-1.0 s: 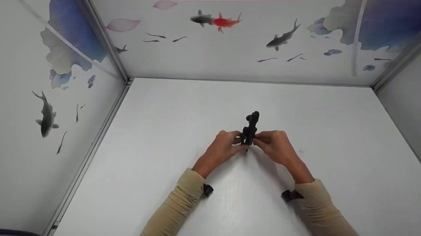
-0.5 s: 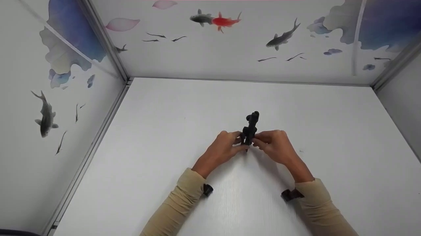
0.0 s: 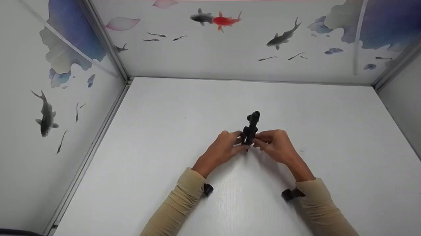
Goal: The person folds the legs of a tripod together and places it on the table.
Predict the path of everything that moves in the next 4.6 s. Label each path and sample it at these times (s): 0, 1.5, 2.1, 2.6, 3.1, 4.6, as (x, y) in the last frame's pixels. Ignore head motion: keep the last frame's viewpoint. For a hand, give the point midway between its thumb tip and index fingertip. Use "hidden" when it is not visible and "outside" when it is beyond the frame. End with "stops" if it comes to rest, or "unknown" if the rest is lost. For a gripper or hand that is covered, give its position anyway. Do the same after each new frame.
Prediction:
small black tripod: (250, 130) (250, 130) (250, 131) (250, 132) (248, 132) (239, 129)
left hand: (251, 143) (251, 143) (250, 130) (254, 124) (252, 121) (224, 120)
right hand: (255, 140) (255, 142) (254, 145) (253, 145) (253, 145) (263, 137)

